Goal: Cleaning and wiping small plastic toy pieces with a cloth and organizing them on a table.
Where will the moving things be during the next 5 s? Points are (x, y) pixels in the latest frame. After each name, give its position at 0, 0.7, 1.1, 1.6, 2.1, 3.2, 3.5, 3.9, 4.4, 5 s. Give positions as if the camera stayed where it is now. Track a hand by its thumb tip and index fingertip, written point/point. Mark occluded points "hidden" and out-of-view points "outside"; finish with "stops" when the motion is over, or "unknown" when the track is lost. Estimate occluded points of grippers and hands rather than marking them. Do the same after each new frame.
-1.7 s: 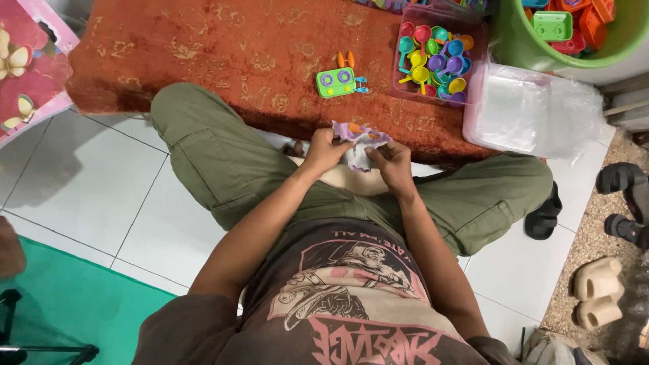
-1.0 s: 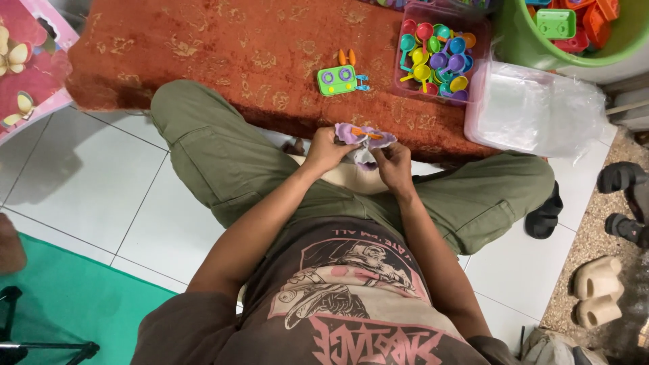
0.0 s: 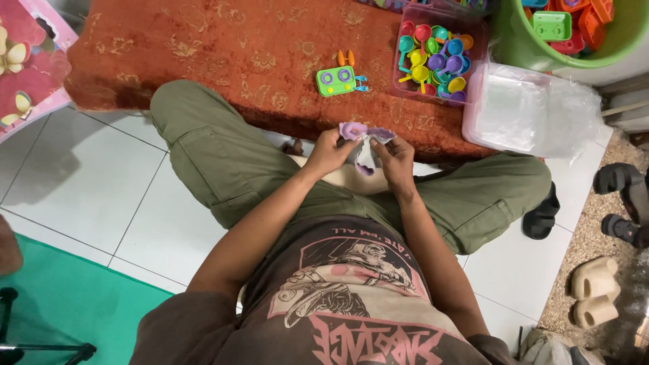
purple and white cloth: (363, 146) (360, 148) (361, 149) (359, 146) (361, 142) (362, 137) (357, 131) (345, 117) (308, 90) (303, 81)
orange toy utensil set: hidden hidden hidden hidden (358, 128) (363, 124) (368, 126) (377, 124) (364, 70) (325, 34)
left hand: (361, 140)/(360, 138) (358, 139)/(355, 136) (361, 141)/(359, 139) (358, 136)/(355, 139) (363, 145)/(359, 134) (365, 144)/(357, 130) (358, 137)/(349, 124) (353, 132)/(350, 120) (300, 89)/(304, 92) (262, 85)/(275, 68)
right hand: (372, 141)/(375, 134) (369, 145)/(376, 145) (366, 144)/(373, 143) (370, 143)/(369, 145) (369, 144)/(376, 134) (367, 145)/(375, 136) (392, 146)/(397, 119) (371, 132)/(374, 125) (370, 76)/(371, 76) (343, 26)/(338, 26)

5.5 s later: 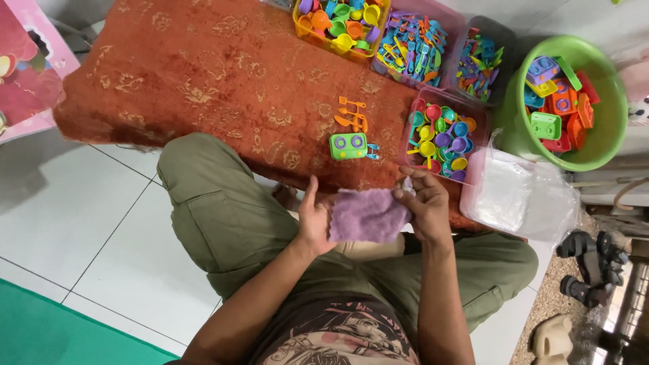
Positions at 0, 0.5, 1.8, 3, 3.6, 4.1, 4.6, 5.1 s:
purple and white cloth: (368, 215) (361, 221) (362, 200) (348, 216) (338, 205) (349, 200) (343, 192) (328, 186)
green toy cup: hidden hidden hidden (359, 203) (352, 100) hidden hidden hidden
yellow toy pot: hidden hidden hidden hidden hidden hidden (357, 16) (342, 64)
left hand: (316, 175)/(354, 187) (346, 199)/(353, 197) (347, 204)/(363, 199) (352, 196)/(353, 193) (311, 177)/(331, 178) (335, 195)/(350, 192) (326, 192)/(340, 186) (311, 187)/(325, 176)
right hand: (396, 194)/(405, 168) (354, 171)/(355, 148) (333, 34)/(339, 32) (350, 211)/(360, 191) (349, 111)/(356, 104) (342, 24)/(351, 30) (336, 44)/(346, 34) (343, 78)/(349, 58)

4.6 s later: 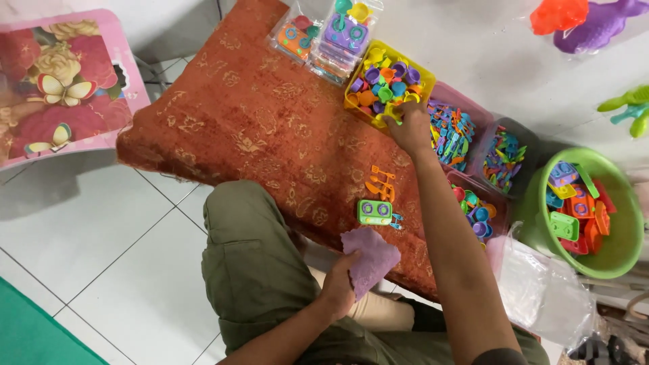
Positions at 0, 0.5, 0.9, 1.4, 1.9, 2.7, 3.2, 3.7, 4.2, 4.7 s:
purple and white cloth: (370, 259) (358, 250) (365, 257) (376, 275) (413, 282) (503, 295) (496, 276) (472, 261) (479, 270) (455, 251)
yellow toy pot: (411, 99) (392, 140) (373, 252) (367, 260) (405, 286) (505, 293) hidden hidden hidden hidden
left hand: (353, 255)/(367, 251) (341, 248)/(356, 239) (350, 244)/(368, 240) (357, 253)/(362, 248) (405, 284)/(404, 284) (479, 272)/(480, 259) (477, 254)/(476, 243) (465, 260)/(460, 245) (467, 263)/(464, 249) (454, 245)/(451, 240)
right hand: (386, 118)/(397, 112) (391, 152)/(400, 135) (374, 267)/(382, 242) (391, 286)/(386, 277) (393, 297)/(415, 274) (514, 312)/(510, 327) (487, 290)/(488, 299) (455, 273)/(477, 261) (468, 276)/(476, 274) (452, 267)/(460, 257)

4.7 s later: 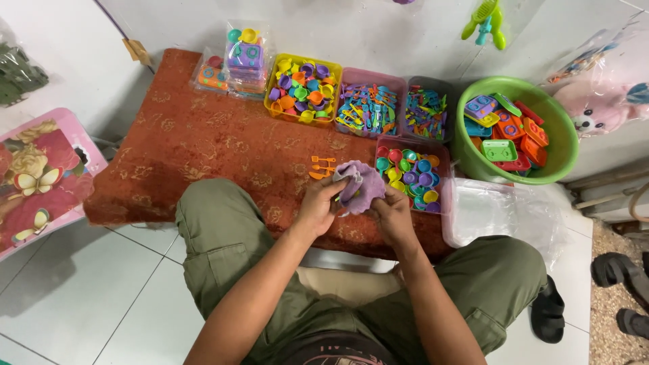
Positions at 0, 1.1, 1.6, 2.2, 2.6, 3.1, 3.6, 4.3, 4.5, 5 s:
left hand: (349, 180)/(349, 178) (358, 185)/(355, 184) (352, 187)/(346, 192) (361, 190)/(355, 189) (357, 185)/(353, 187) (354, 193)/(352, 186) (349, 185)/(346, 183) (357, 191)/(353, 192) (341, 180)/(341, 197) (350, 198)/(353, 174)
right hand: (368, 203)/(368, 190) (367, 189)/(369, 199) (366, 195)/(365, 189) (363, 193)/(364, 199) (364, 191)/(363, 197) (363, 197)/(364, 197) (354, 197)/(361, 208) (361, 188)/(363, 200) (351, 193)/(353, 193) (359, 192)/(359, 194)

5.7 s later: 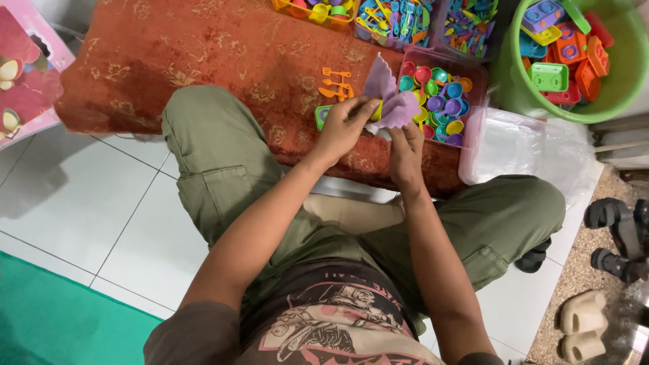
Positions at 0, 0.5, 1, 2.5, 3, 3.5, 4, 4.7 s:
purple and white cloth: (390, 100) (392, 123) (391, 117) (387, 113) (387, 103) (392, 104) (396, 108) (393, 111)
yellow toy pot: (376, 111) (382, 113) (378, 114) hidden (379, 107) (382, 105) (372, 102) (382, 126)
left hand: (376, 102)/(380, 105) (383, 121)/(385, 101) (377, 106)/(374, 122) (376, 112)/(373, 109) (380, 113)/(381, 99) (372, 115)/(379, 98) (371, 107)/(370, 91) (386, 133)/(386, 112)
right hand: (389, 126)/(379, 126) (397, 105)/(385, 121) (381, 112)/(373, 121) (378, 118)/(375, 114) (379, 124)/(384, 118) (388, 114)/(392, 113) (399, 111)/(397, 114) (395, 108)/(391, 125)

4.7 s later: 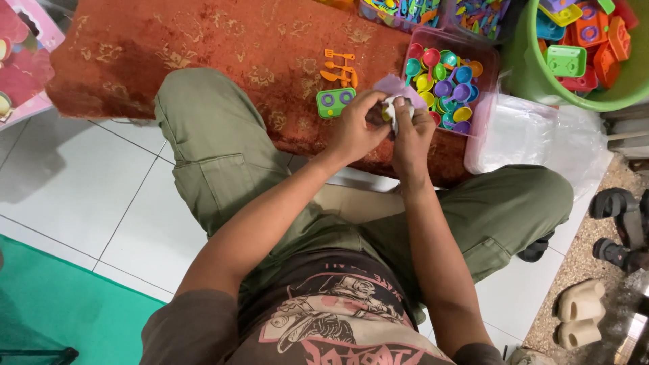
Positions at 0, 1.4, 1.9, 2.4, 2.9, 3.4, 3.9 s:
purple and white cloth: (399, 98) (400, 100) (399, 104) (394, 101) (395, 108) (414, 83) (388, 98)
yellow toy pot: (386, 114) (391, 94) (388, 100) (380, 94) (372, 89) (365, 84) hidden
left hand: (390, 121)/(391, 99) (377, 123)/(391, 91) (368, 122)/(391, 96) (372, 123)/(388, 96) (379, 132)/(401, 112) (366, 93)/(367, 75) (364, 112)/(367, 94)
right hand: (401, 95)/(396, 113) (394, 101)/(391, 98) (389, 112)/(388, 113) (381, 114)/(387, 103) (383, 113)/(387, 116) (426, 108)/(419, 100) (442, 110)/(430, 112)

